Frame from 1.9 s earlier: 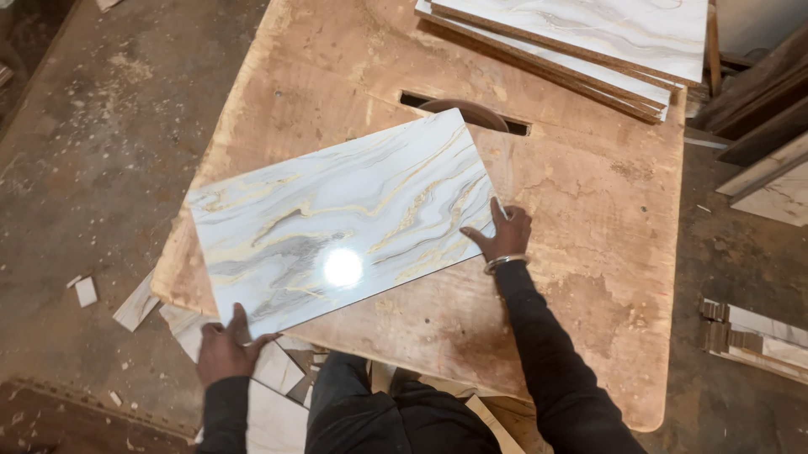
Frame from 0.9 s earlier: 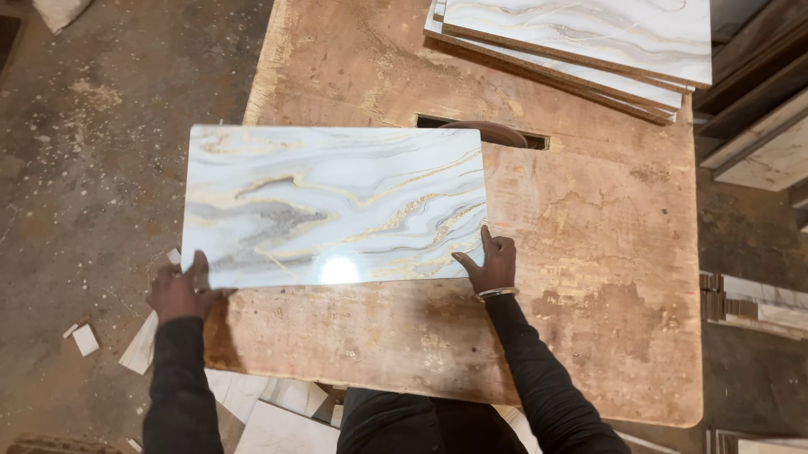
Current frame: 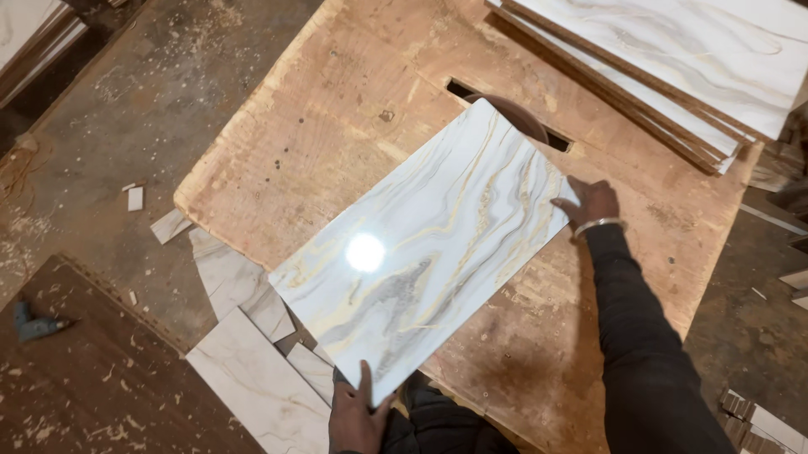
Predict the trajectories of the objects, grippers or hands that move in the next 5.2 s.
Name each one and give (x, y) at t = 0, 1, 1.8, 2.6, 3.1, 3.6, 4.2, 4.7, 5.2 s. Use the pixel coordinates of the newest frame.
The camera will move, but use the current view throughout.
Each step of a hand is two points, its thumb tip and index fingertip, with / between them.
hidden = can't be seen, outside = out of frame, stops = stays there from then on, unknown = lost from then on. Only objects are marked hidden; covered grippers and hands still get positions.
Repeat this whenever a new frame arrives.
white marble-pattern panel with bold gold and grey veins: (423, 246) (384, 217) (354, 115) (361, 168) (410, 239) (450, 254) (407, 281) (445, 276) (476, 254)
left hand: (393, 400)/(364, 357) (276, 330)/(268, 289) (223, 121)/(240, 88) (224, 216)/(230, 170) (335, 386)/(315, 345) (409, 442)/(399, 398) (296, 383)/(245, 335) (319, 288)/(312, 225) (370, 199)/(390, 152)
right hand: (539, 199)/(561, 166) (514, 232)/(541, 212) (436, 215)/(464, 216) (474, 240)/(491, 247) (548, 223)/(567, 229) (571, 186)/(589, 186) (548, 321)/(572, 339) (538, 395)/(545, 430) (491, 407)/(483, 426)

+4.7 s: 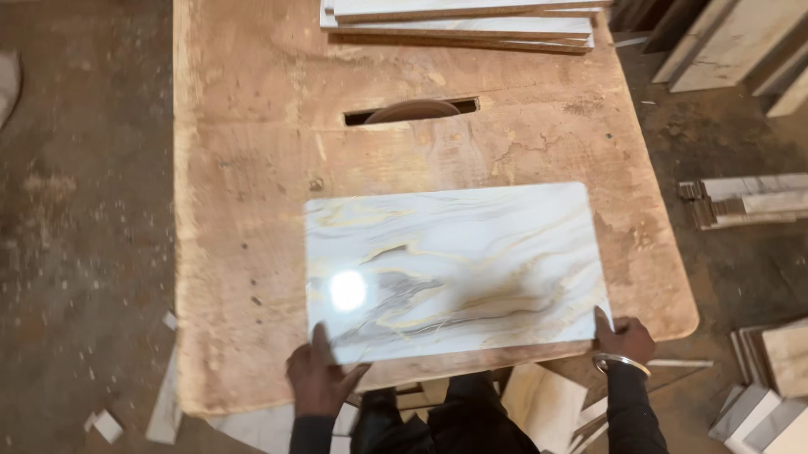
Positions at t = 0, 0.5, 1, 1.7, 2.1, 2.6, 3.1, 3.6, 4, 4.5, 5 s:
white marble-pattern panel with bold gold and grey veins: (454, 271) (467, 237) (477, 242) (452, 256) (408, 266) (403, 270) (483, 240) (524, 194) (527, 171) (514, 194) (486, 241)
left hand: (366, 367)/(316, 321) (348, 260)/(334, 210) (341, 260)/(343, 212) (323, 252)/(330, 199) (286, 207)/(316, 170) (293, 212)/(317, 167) (360, 262)/(350, 212) (422, 271)/(393, 234) (433, 264)/(406, 230) (402, 265)/(386, 227) (349, 262)/(349, 216)
right hand: (588, 302)/(611, 322) (568, 340)/(573, 359) (573, 357)/(575, 373) (528, 391)/(529, 408) (410, 426)/(415, 442) (412, 421)/(415, 443) (558, 357)/(590, 383) (630, 246)/(663, 263) (639, 197)/(668, 211) (632, 255)/(655, 267) (574, 358)/(599, 379)

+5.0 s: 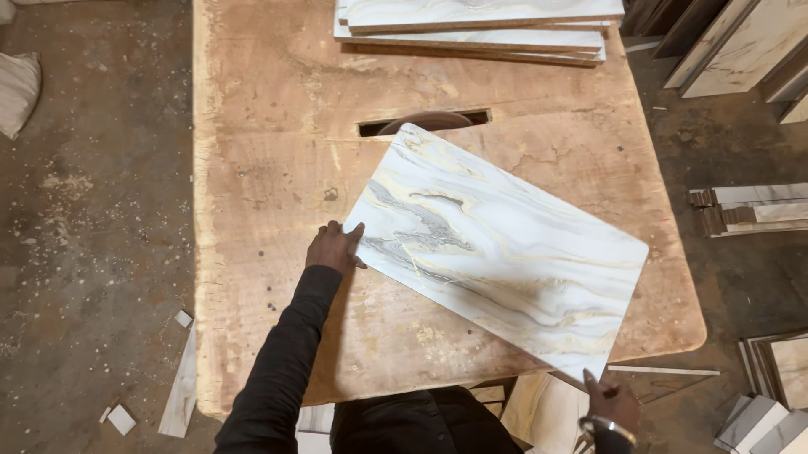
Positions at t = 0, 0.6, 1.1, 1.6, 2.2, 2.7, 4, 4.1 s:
white marble-pattern panel with bold gold and grey veins: (496, 250) (443, 274) (438, 303) (379, 322) (204, 395) outside outside outside
left hand: (362, 268)/(363, 223) (325, 240)/(345, 198) (321, 288)/(328, 242) (283, 416)/(230, 400) outside outside outside outside
right hand: (581, 366)/(605, 387) (504, 416)/(511, 427) (537, 395)/(558, 417) (511, 308)/(539, 320) (356, 272)/(389, 266) (165, 275)/(216, 262) outside outside

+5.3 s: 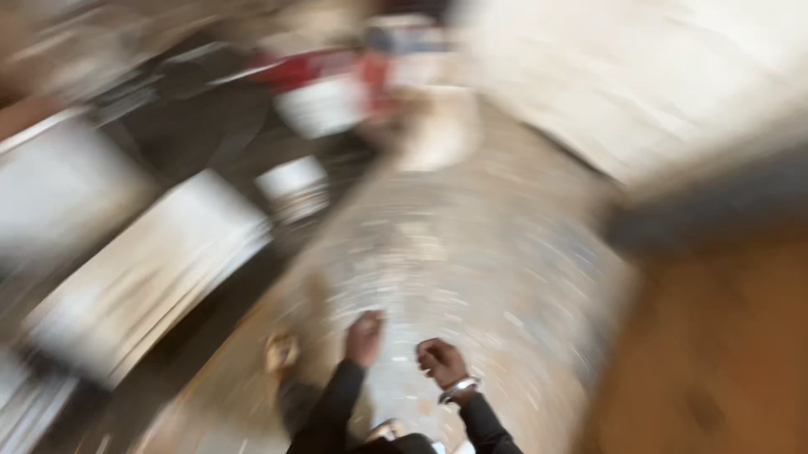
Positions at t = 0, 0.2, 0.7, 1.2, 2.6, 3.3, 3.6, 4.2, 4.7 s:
left hand: (385, 303)/(386, 305) (547, 376)/(537, 373) outside outside outside outside outside outside outside
right hand: (416, 345)/(412, 344) (584, 428)/(574, 426) outside outside outside outside outside outside outside

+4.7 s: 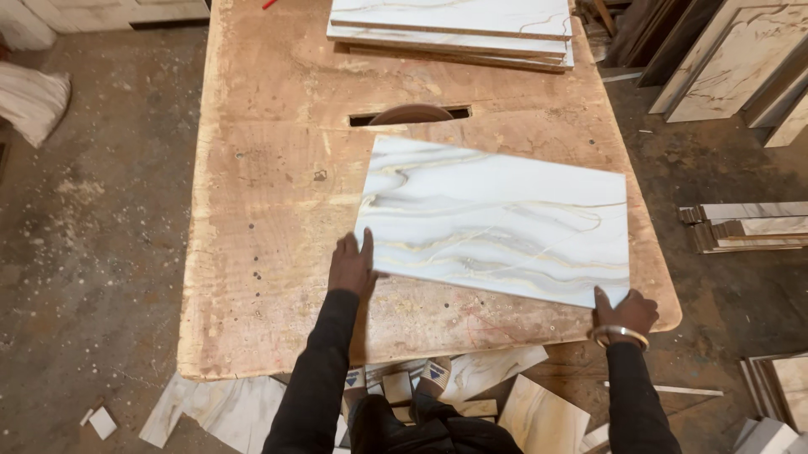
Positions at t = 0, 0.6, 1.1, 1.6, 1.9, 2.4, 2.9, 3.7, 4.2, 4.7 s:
white marble-pattern panel with thin looping gold veins: (495, 218) (495, 213) (455, 249) (384, 260) (387, 259) (467, 242) (510, 185) (507, 202) (463, 241) (408, 256)
left hand: (384, 272)/(366, 220) (382, 253)/(366, 199) (329, 234)/(340, 180) (284, 170)/(316, 151) (294, 183)/(321, 152) (343, 247)/(348, 194) (418, 255)/(392, 211) (398, 256)/(378, 208) (339, 237)/(348, 184) (301, 202)/(329, 159)
right hand: (589, 279)/(632, 288) (576, 296)/(612, 310) (514, 378)/(528, 392) (387, 406)/(385, 418) (386, 419)/(397, 411) (547, 346)/(562, 382) (614, 219)/(647, 232) (605, 284)/(631, 293) (526, 374)/(537, 387) (420, 396)/(426, 415)

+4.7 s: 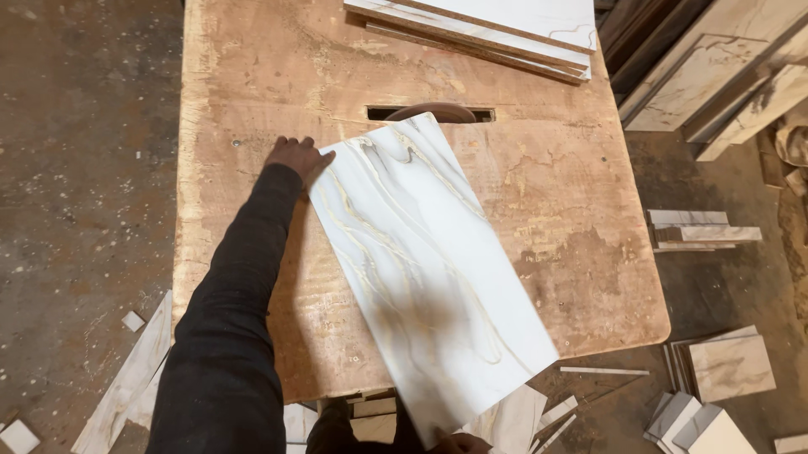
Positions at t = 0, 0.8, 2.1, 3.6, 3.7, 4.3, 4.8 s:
white marble-pattern panel with thin looping gold veins: (427, 269) (426, 271) (387, 270) (328, 245) (352, 257) (443, 261) (437, 265)
left hand: (305, 200)/(339, 151) (274, 262)/(290, 216) (390, 421)/(356, 412) (263, 385)/(217, 358) (314, 406)/(271, 387) (514, 397)/(480, 378) (492, 412)/(463, 397)
right hand: (429, 411)/(434, 429) (504, 378)/(514, 406) (467, 197)/(476, 157) (449, 224)/(457, 186) (464, 217)/(467, 180) (497, 154)/(481, 124) (500, 163)/(485, 133)

